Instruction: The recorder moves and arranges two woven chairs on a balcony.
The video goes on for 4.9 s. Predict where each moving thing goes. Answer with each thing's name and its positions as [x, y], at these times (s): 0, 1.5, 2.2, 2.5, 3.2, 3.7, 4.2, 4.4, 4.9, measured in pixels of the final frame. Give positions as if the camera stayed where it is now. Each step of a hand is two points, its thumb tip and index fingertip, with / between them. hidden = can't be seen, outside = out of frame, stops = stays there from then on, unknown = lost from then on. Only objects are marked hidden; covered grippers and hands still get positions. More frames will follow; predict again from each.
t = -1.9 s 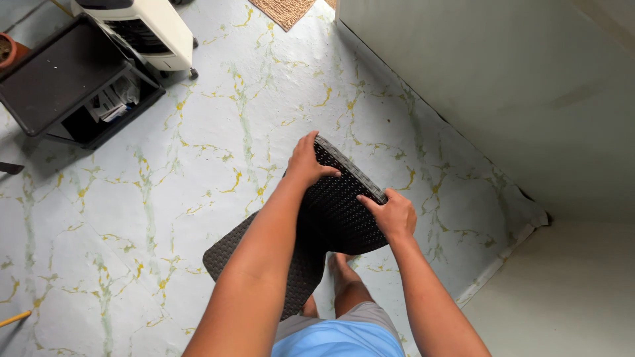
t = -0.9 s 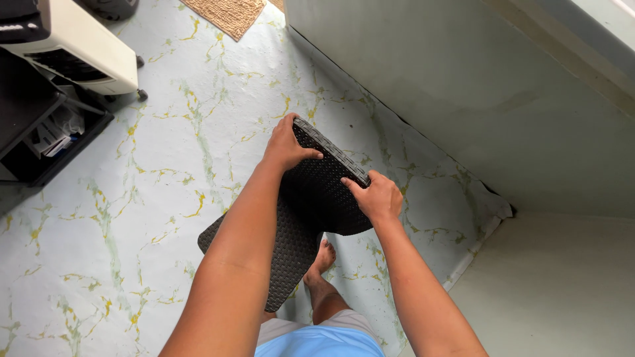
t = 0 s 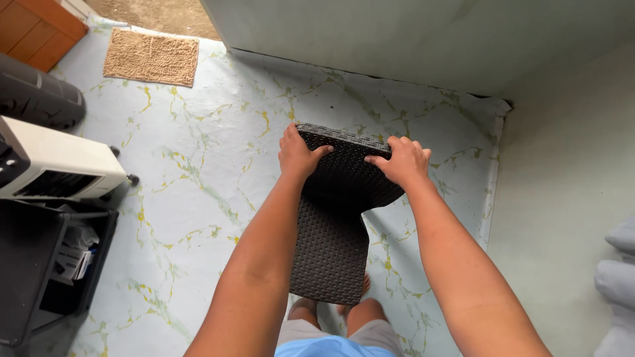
dark woven plastic chair: [335, 210] [325, 210] [325, 210] [323, 220] [332, 209] [351, 192] [354, 187] [354, 186] [367, 171]
left hand: [331, 151]/[291, 125] [311, 184]/[272, 155] [285, 256]/[261, 246] [286, 257]/[272, 249] [297, 243]/[282, 237] [315, 224]/[300, 220] [310, 237]/[288, 224] [308, 236]/[292, 225] [319, 219]/[304, 209]
right hand: [366, 161]/[387, 152] [361, 175]/[406, 158] [343, 269]/[364, 286] [338, 272]/[358, 277] [350, 259]/[370, 263] [367, 240]/[388, 244] [358, 254]/[385, 261] [360, 254]/[387, 261] [373, 238]/[399, 246]

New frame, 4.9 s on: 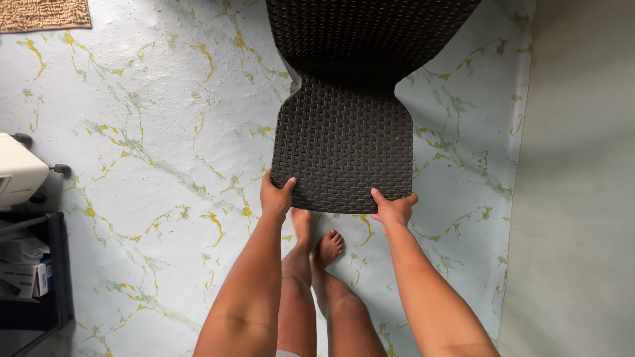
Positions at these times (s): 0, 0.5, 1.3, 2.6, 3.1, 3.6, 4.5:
dark woven plastic chair: [347, 94] [367, 51] [365, 46] outside outside outside outside
left hand: [294, 180]/[272, 169] [310, 154]/[285, 136] [309, 147]/[291, 136] [334, 82]/[306, 73] [335, 71]/[304, 63] [345, 44]/[309, 30] [343, 55]/[312, 39]
right hand: [374, 193]/[412, 195] [391, 160]/[431, 162] [389, 161]/[426, 154] [423, 93]/[459, 90] [425, 76]/[464, 72] [430, 45]/[467, 37] [427, 57]/[466, 38]

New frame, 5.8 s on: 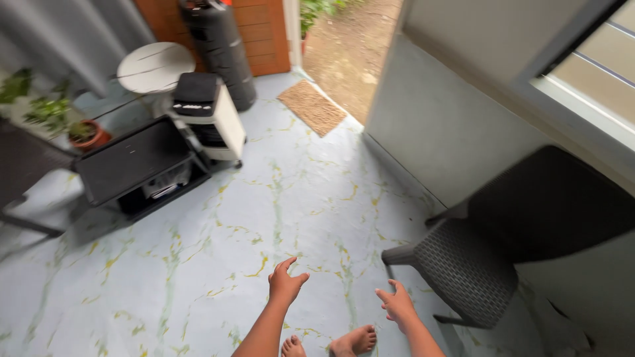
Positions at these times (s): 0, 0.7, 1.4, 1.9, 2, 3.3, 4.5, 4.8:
left hand: [307, 276]/[294, 259] [186, 292]/[171, 283] [83, 277]/[69, 282] [18, 260]/[5, 270] [5, 259]/outside outside outside outside
right hand: [376, 292]/[389, 282] [266, 274]/[280, 260] [184, 239]/[195, 235] [106, 211]/[120, 209] [85, 209]/[99, 207] outside outside outside

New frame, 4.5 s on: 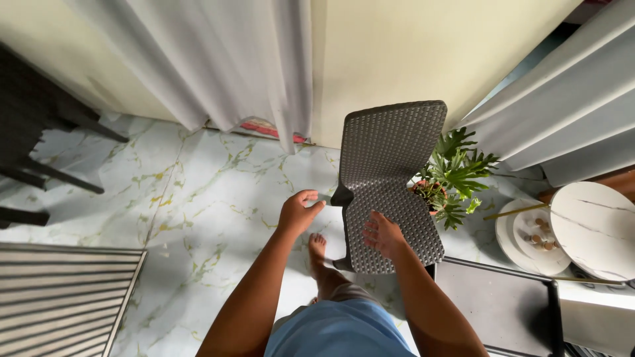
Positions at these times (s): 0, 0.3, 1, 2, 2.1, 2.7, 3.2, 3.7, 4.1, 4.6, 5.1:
dark woven plastic chair: [382, 190] [382, 190] [388, 193] [382, 201] [381, 203] [359, 234] [351, 237] [350, 235] [338, 249] [342, 274] [346, 289]
left hand: [324, 204]/[316, 194] [336, 161]/[329, 153] [392, 107]/[388, 92] [372, 120]/[373, 123] [367, 124]/[368, 126] [329, 161]/[329, 165] [341, 150]/[337, 160] [346, 139]/[378, 134] [364, 157]/[381, 160] [383, 198]/[399, 196] [407, 239]/[416, 242]
right hand: [374, 213]/[372, 216] [374, 179]/[371, 186] [411, 133]/[407, 142] [359, 166]/[355, 174] [351, 170]/[347, 178] [317, 175]/[312, 186] [305, 147]/[308, 175] [298, 172]/[306, 175] [285, 192]/[292, 194] [299, 244]/[304, 247] [322, 302]/[326, 304]

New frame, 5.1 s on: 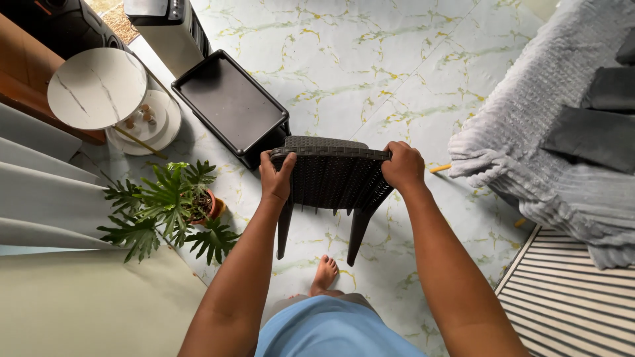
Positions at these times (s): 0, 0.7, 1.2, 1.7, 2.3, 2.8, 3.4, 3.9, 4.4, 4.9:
dark woven plastic chair: [329, 178] [340, 146] [332, 127] [336, 109] [352, 70] [372, 44] [372, 43] [372, 29] [371, 15] outside
left hand: [294, 155]/[281, 153] [289, 100]/[267, 127] [289, 86]/[282, 99] [296, 69]/[288, 81] [316, 28]/[307, 43] [339, 5]/[329, 20] [339, 3]/[327, 21] outside/[330, 5] outside outside
right hand: [389, 158]/[386, 156] [394, 123]/[390, 119] [390, 101]/[392, 115] [394, 81]/[395, 97] [407, 41]/[407, 57] [430, 13]/[428, 30] [427, 9]/[424, 27] outside/[422, 18] outside/[422, 7] outside

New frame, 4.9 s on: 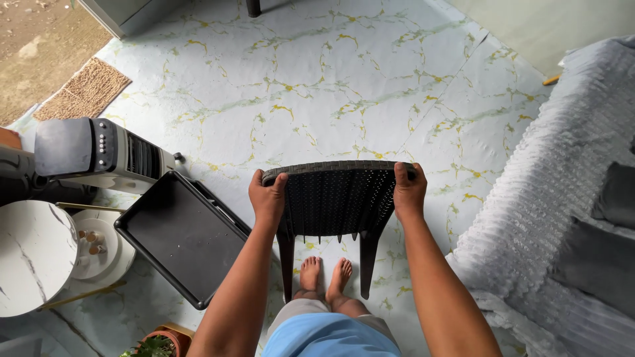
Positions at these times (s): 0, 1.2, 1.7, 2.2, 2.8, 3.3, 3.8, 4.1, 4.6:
dark woven plastic chair: [333, 203] [341, 187] [329, 159] [312, 137] [302, 97] [308, 93] [308, 86] [302, 73] [291, 55]
left hand: [287, 173]/[276, 178] [283, 161]/[276, 168] [277, 128]/[270, 140] [257, 104]/[254, 120] [241, 68]/[240, 87] [239, 69]/[243, 85] [235, 64]/[240, 79] [230, 51]/[236, 66] [224, 35]/[231, 49]
right hand: [398, 164]/[400, 175] [392, 137]/[390, 144] [378, 107]/[379, 119] [358, 83]/[365, 100] [349, 41]/[352, 54] [350, 34]/[353, 50] [346, 27]/[349, 44] [339, 15]/[344, 34] outside/[332, 19]

